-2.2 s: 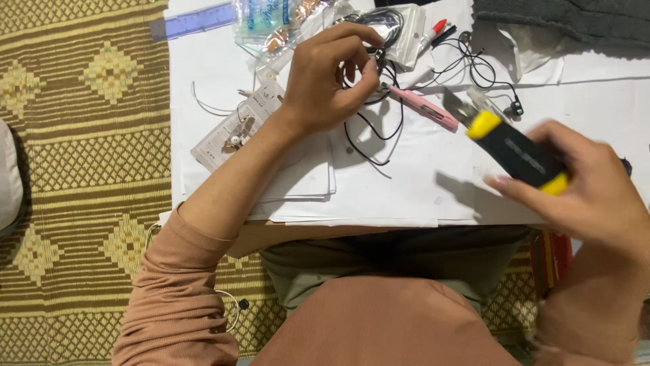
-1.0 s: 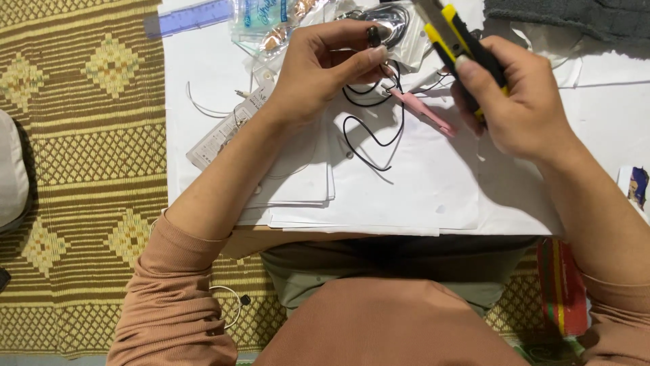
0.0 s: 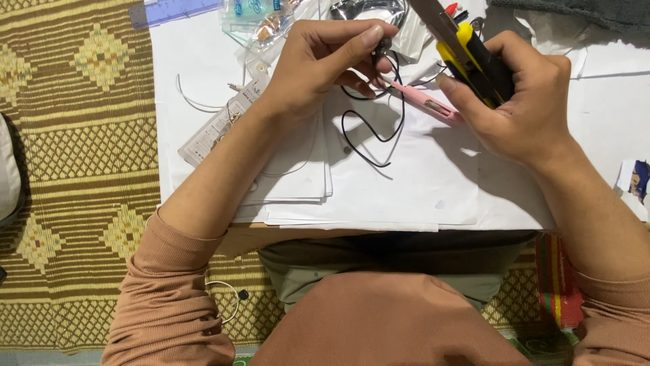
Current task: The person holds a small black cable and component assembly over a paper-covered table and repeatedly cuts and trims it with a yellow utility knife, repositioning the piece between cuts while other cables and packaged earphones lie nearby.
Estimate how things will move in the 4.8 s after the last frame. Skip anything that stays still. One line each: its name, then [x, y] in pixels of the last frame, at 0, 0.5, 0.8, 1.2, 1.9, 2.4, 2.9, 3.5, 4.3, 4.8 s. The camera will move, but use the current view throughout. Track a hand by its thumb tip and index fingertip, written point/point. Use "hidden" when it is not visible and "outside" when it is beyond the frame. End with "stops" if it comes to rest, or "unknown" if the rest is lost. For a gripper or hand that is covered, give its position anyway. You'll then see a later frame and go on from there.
yellow and black utility knife: [470, 59] [466, 67] [467, 70] [464, 69] [462, 87] [422, 78] [422, 78] [422, 78] [424, 87] [425, 92]
black earbud with cable: [391, 75] [391, 74] [393, 73] [393, 74] [392, 70] [384, 86] [380, 89] [377, 89] [381, 94] [380, 88]
left hand: [377, 40]/[394, 33] [381, 61]/[383, 19] [381, 58]/[380, 21] [382, 59]/[377, 25] [371, 37]/[382, 11] [381, 43]/[392, 38] [384, 43]/[396, 33] [385, 41]/[396, 36] [389, 51]/[397, 46] [373, 39]/[385, 26]
right hand: [440, 78]/[470, 70] [446, 84]/[469, 70] [453, 88]/[473, 68] [451, 86]/[469, 70] [457, 90]/[485, 87] [389, 49]/[387, 31] [392, 47]/[387, 31] [386, 53]/[379, 39] [383, 55]/[370, 56] [417, 112]/[438, 70]

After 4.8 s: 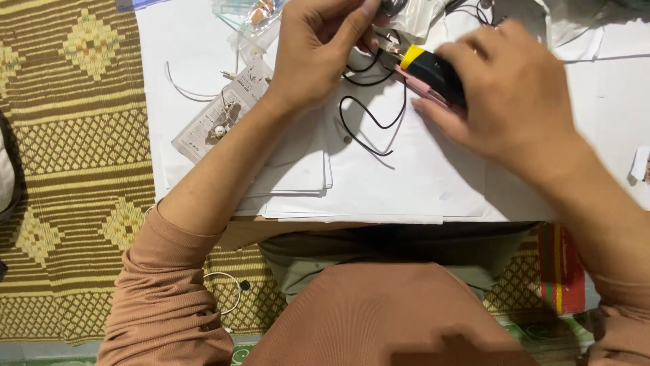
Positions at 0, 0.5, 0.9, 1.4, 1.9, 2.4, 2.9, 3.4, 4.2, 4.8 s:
yellow and black utility knife: [432, 70] [466, 62] [479, 86] [484, 105] [477, 114] [471, 113] [469, 115] [467, 110] [462, 99] [459, 104]
black earbud with cable: [382, 67] [401, 55] [406, 60] [405, 64] [407, 73] [407, 75] [409, 72] [411, 72] [414, 62] [414, 63]
left hand: [375, 11]/outside [375, 6]/outside [396, 39]/[403, 2] [393, 71]/[400, 36] [396, 79]/[400, 45] [399, 80]/[401, 51] [398, 72]/[401, 43] [401, 73]/[405, 43] [406, 61]/[405, 30] [407, 62]/[405, 33]
right hand: [422, 93]/[446, 45] [473, 81]/[476, 47] [467, 105]/[471, 60] [476, 118]/[484, 70] [475, 129]/[485, 81] [475, 130]/[484, 82] [475, 129]/[484, 82] [473, 127]/[482, 80] [464, 113]/[478, 74] [462, 117]/[477, 79]

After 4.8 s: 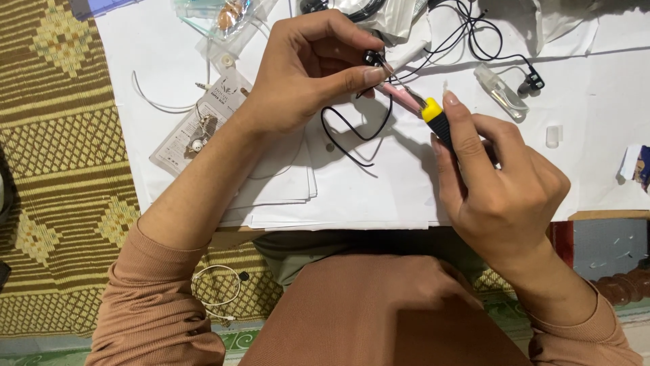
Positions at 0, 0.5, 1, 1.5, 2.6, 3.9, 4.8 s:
yellow and black utility knife: [438, 119] [435, 118] [443, 114] [437, 107] [425, 99] [433, 97] [430, 103]
left hand: [379, 81]/[374, 51] [379, 82]/[380, 53] [379, 77]/[382, 56] [379, 67]/[384, 23] [375, 74]/[380, 44] [368, 64]/[366, 35] [367, 81]/[366, 52]
right hand: [442, 130]/[455, 93] [443, 130]/[445, 92] [446, 128]/[445, 88] [442, 120]/[446, 82] [432, 109]/[429, 72] [434, 109]/[436, 71] [429, 116]/[429, 82]

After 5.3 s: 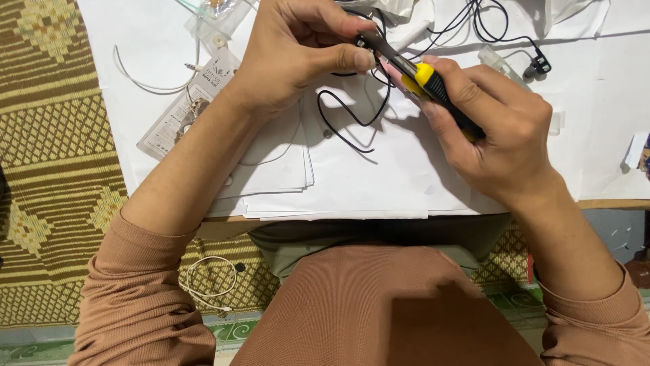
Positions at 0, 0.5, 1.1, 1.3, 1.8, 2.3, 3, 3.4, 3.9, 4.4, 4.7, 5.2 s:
yellow and black utility knife: [435, 86] [438, 87] [458, 91] [458, 92] [460, 94] [456, 91] [459, 87] [455, 87] [451, 84] [440, 86] [457, 87] [442, 84]
black earbud with cable: [382, 71] [387, 76] [386, 74] [388, 74] [386, 70] [386, 70] [388, 66] [389, 65] [387, 64] [384, 59] [382, 56] [385, 61]
pink slim tool with metal tip: [402, 81] [402, 81] [412, 89] [413, 87] [414, 88] [415, 88] [417, 87] [416, 86] [415, 88] [406, 81] [410, 93] [410, 91]
left hand: [368, 64]/[367, 31] [377, 68]/[377, 34] [382, 72]/[388, 26] [381, 78]/[383, 31] [375, 70]/[381, 23] [377, 68]/[380, 28] [377, 62]/[380, 22] [378, 60]/[381, 20] [379, 52]/[385, 17] [372, 43]/[373, 2] [375, 42]/[373, 1] [376, 51]/[379, 2]
right hand: [429, 102]/[427, 60] [425, 102]/[426, 58] [452, 108]/[459, 67] [454, 108]/[458, 68] [452, 111]/[456, 70] [447, 106]/[455, 64] [450, 104]/[461, 61] [445, 102]/[455, 60] [447, 94]/[454, 58] [434, 101]/[446, 43] [446, 99]/[458, 64] [436, 97]/[441, 59]

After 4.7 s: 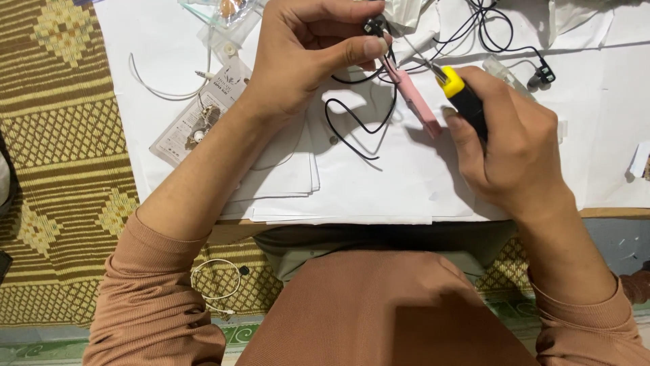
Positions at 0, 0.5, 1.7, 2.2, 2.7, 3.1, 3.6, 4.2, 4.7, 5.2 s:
yellow and black utility knife: [460, 94] [445, 91] [441, 91] [441, 90] [438, 83] [433, 88] [429, 87] [431, 87] [440, 87] [445, 84]
left hand: [380, 50]/[379, 11] [381, 59]/[384, 12] [382, 64]/[386, 30] [383, 65]/[389, 32] [385, 56]/[383, 22] [381, 62]/[378, 35] [378, 57]/[373, 45] [376, 56]/[377, 38] [378, 47]/[376, 26] [377, 46]/[372, 19]
right hand: [450, 105]/[461, 72] [439, 103]/[444, 67] [436, 105]/[442, 67] [436, 104]/[442, 66] [432, 95]/[440, 58] [430, 99]/[440, 64] [427, 93]/[438, 63] [432, 97]/[438, 67] [442, 96]/[448, 67] [446, 93]/[448, 68]

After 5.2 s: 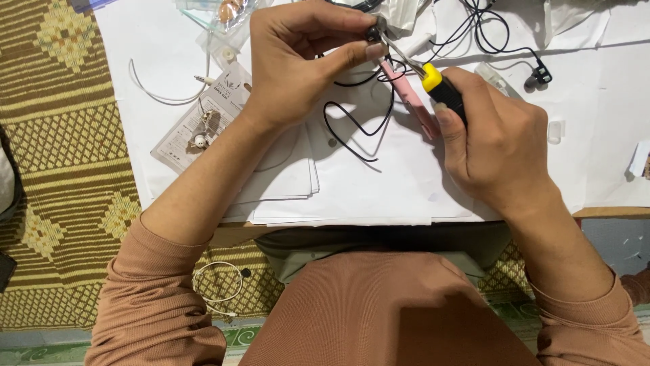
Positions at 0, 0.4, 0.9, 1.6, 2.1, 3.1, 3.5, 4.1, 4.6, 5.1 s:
yellow and black utility knife: [441, 87] [443, 97] [467, 94] [456, 100] [454, 89] [434, 84] [439, 80] [438, 80] [439, 82] [443, 73]
left hand: [373, 51]/[368, 25] [377, 49]/[378, 10] [375, 72]/[362, 46] [379, 78]/[361, 55] [380, 62]/[368, 44] [373, 63]/[363, 44] [375, 58]/[365, 41] [375, 64]/[362, 52] [377, 66]/[363, 53] [380, 69]/[358, 55]
right hand: [442, 96]/[444, 71] [444, 106]/[446, 84] [461, 106]/[452, 85] [452, 112]/[449, 85] [454, 100]/[449, 76] [431, 92]/[441, 68] [436, 83]/[444, 62] [441, 85]/[445, 64] [439, 87]/[444, 67] [443, 83]/[446, 65]

